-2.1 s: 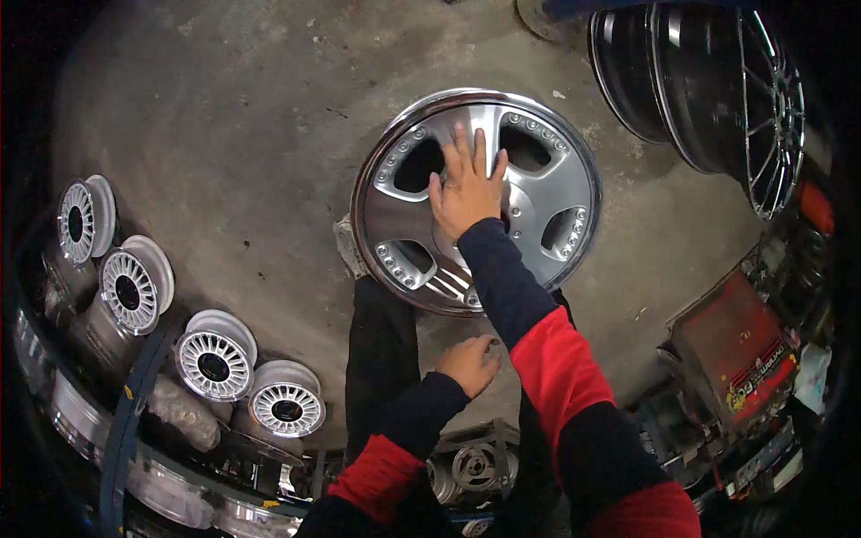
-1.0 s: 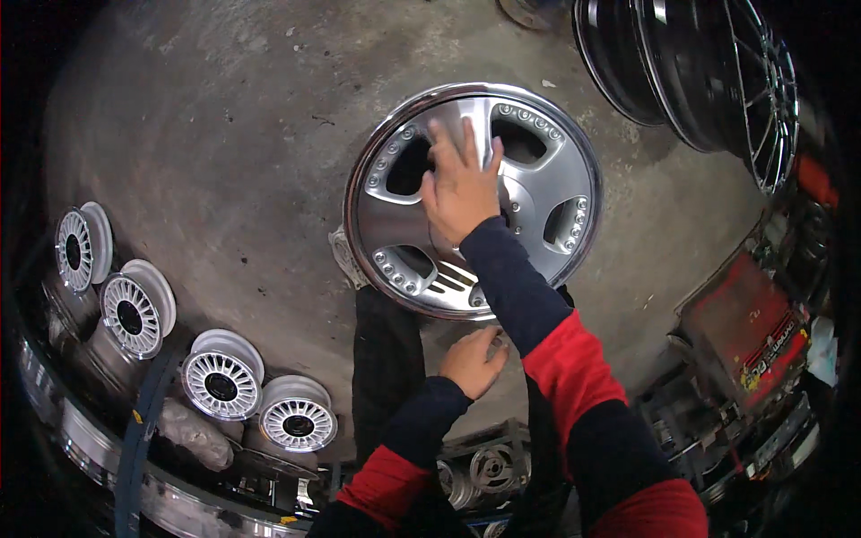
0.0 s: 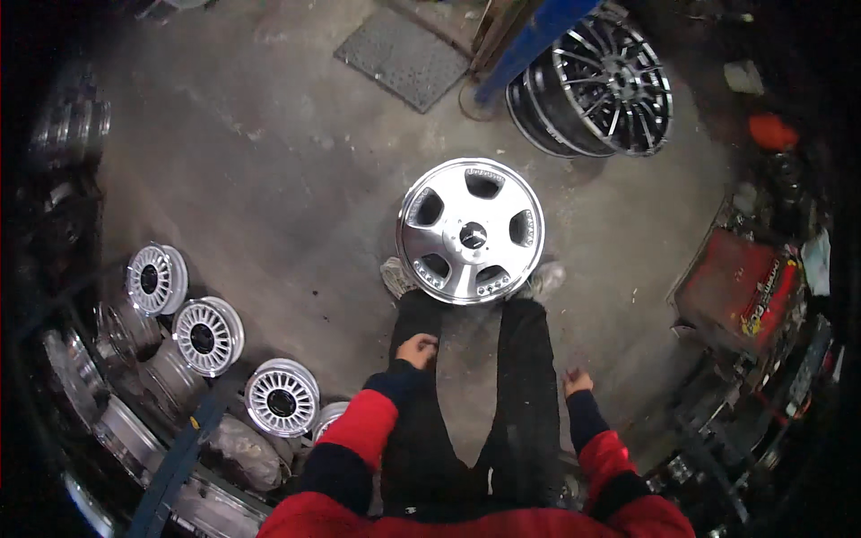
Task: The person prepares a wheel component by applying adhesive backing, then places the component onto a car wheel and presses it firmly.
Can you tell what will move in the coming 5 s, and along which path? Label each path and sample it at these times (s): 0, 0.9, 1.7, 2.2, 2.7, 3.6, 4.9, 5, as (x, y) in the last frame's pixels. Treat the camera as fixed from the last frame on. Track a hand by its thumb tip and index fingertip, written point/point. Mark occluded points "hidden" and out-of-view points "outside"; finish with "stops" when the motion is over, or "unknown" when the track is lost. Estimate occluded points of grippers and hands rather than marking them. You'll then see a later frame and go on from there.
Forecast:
left hand: (432, 348)/(431, 339) (512, 437)/(497, 433) (587, 394)/(573, 386) (603, 433)/(592, 430) (631, 400)/(624, 397) (690, 444)/(688, 443) outside outside
right hand: (561, 373)/(566, 372) (548, 435)/(546, 433) (528, 486)/(523, 483) (582, 485)/(578, 481) (588, 488)/(585, 485) (636, 486)/(634, 484) (646, 492)/(644, 491) (632, 498)/(631, 496)

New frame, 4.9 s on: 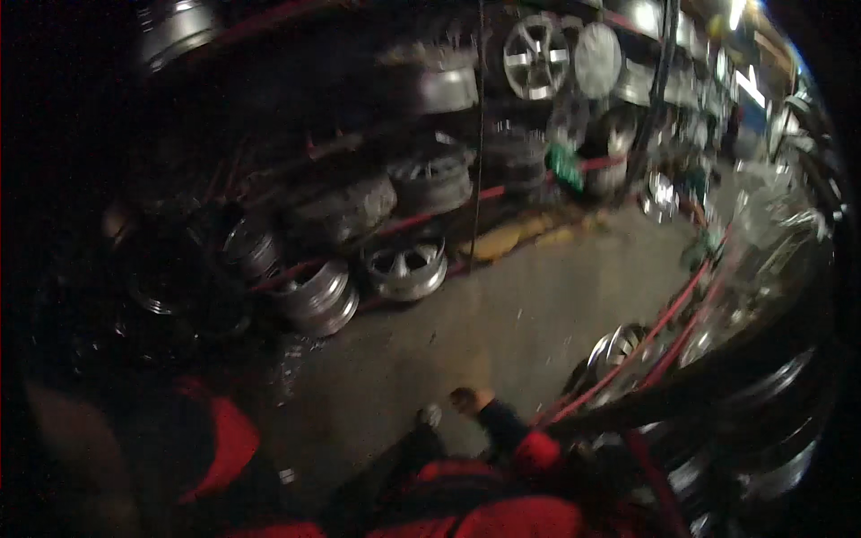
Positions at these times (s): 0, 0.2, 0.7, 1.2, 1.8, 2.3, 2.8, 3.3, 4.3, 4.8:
polished silver five-spoke wheel with black center cap: (659, 196) (659, 196) (659, 196) (659, 196) (659, 196) (659, 196) (659, 196) (659, 196) (666, 201) (681, 198)
right hand: (459, 405)/(457, 394) (506, 400)/(505, 401) (528, 408)/(528, 413) (609, 258)/(608, 264) (618, 306)/(620, 315) (678, 210)/(676, 214) (675, 233)/(672, 238) (664, 197)/(663, 203) (660, 193)/(654, 195) (690, 202)/(684, 205)

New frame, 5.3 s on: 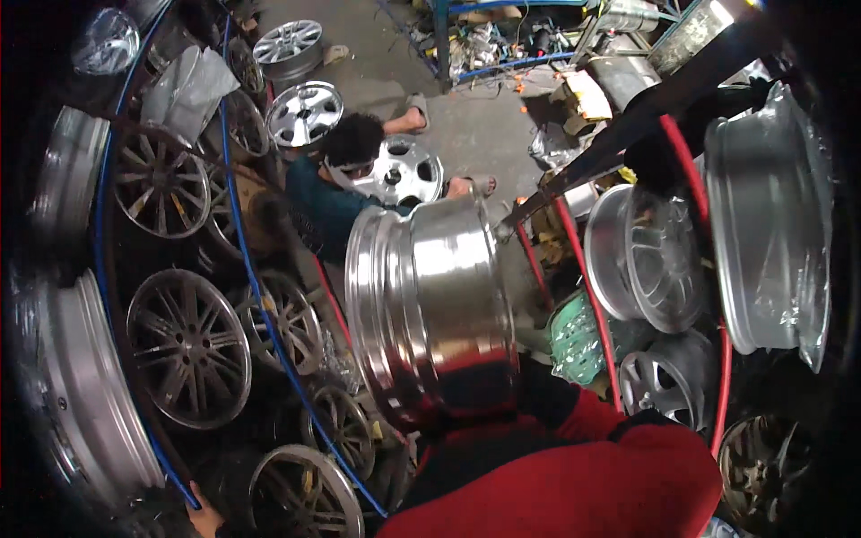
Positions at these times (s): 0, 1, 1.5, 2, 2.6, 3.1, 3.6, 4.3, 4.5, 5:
polished silver five-spoke wheel with black center cap: (433, 309) (524, 62) (560, 73) (640, 85) (669, 92) (664, 88) (646, 83) (638, 91) stops
left hand: (185, 487)/(179, 497) (413, 61)/(408, 67) (404, 75)/(400, 85) (535, 21)/(536, 26) (589, 20)/(591, 23) (649, 70)/(646, 71) (618, 61)/(619, 67) (619, 63)/(612, 56) (617, 67)/(613, 57) (628, 59)/(626, 64)
right hand: (518, 346)/(505, 355) (563, 97)/(545, 105) (587, 112)/(566, 113) (652, 107)/(633, 105) (684, 110)/(669, 106) (663, 105)/(649, 103) (633, 68)/(633, 71) (650, 118)/(662, 126) (647, 116)/(661, 128) (644, 113)/(657, 129)

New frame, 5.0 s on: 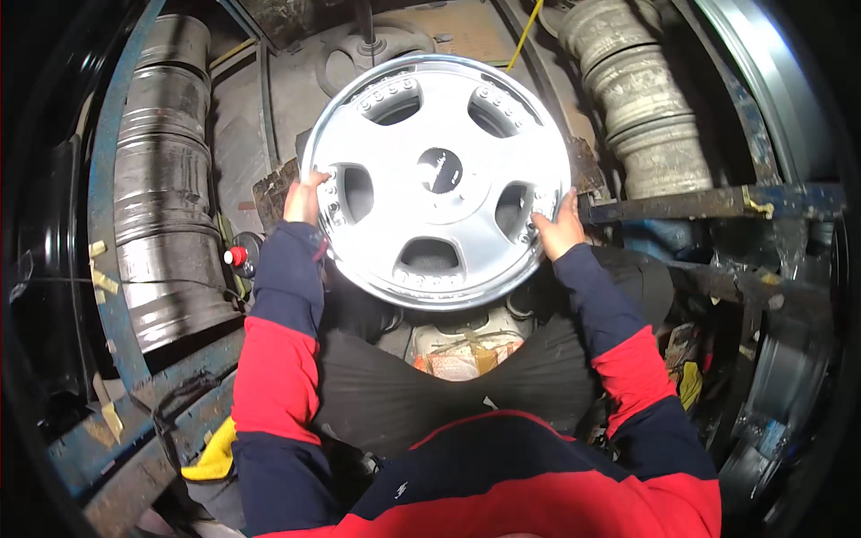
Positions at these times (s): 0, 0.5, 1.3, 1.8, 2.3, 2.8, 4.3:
polished silver five-spoke wheel with black center cap: (437, 179) (437, 176) (434, 177) (439, 177) (438, 178) (438, 177) (461, 146)
left hand: (317, 171)/(328, 175) (314, 198)/(310, 193) (323, 210)/(293, 210) (352, 217)/(303, 200) (390, 224)/(353, 162) (369, 203)/(338, 157) (378, 368)/(380, 381)
right hand: (535, 215)/(576, 189) (548, 183)/(573, 170) (533, 175)/(532, 148) (541, 163)/(544, 140) (531, 182)/(534, 150) (502, 215)/(502, 193) (559, 109)/(548, 96)

